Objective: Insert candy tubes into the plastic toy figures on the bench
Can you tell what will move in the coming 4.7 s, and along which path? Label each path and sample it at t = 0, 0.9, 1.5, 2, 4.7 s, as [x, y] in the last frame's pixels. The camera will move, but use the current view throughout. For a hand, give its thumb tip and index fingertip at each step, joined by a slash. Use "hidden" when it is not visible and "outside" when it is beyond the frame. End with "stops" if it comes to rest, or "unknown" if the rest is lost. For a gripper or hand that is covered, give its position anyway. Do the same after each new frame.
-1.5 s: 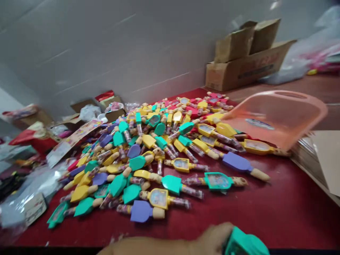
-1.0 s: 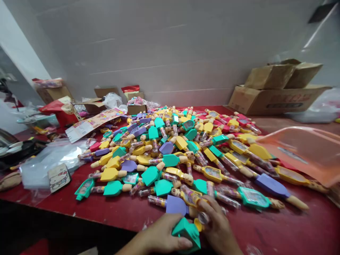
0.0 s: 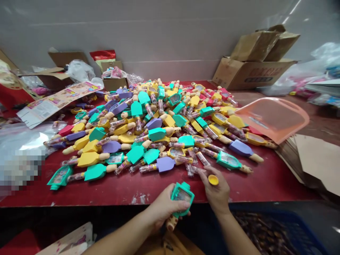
green plastic toy figure: [182, 199] [168, 207] [178, 199] [173, 223] hidden
candy tube with yellow cap: [211, 178] [196, 187] [199, 186] [192, 213] hidden
left hand: [193, 204]/[185, 193] [186, 223]/[177, 212] [186, 201]/[181, 193] [183, 231]/[173, 219] [73, 131]/[71, 130]
right hand: [200, 170]/[204, 168] [200, 194]/[194, 187] [198, 189]/[194, 182] [194, 216]/[187, 208] unknown

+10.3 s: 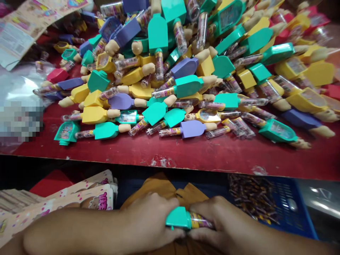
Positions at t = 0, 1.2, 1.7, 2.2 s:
green plastic toy figure: [178, 219] hidden [334, 59] [334, 59]
candy tube with yellow cap: [202, 222] hidden [322, 34] [322, 34]
green plastic toy figure: [98, 81] [98, 81] [92, 73] [161, 157]
left hand: [181, 234]/[175, 220] [169, 138]/[175, 125] [103, 66]/[90, 72] [168, 170]/[162, 151]

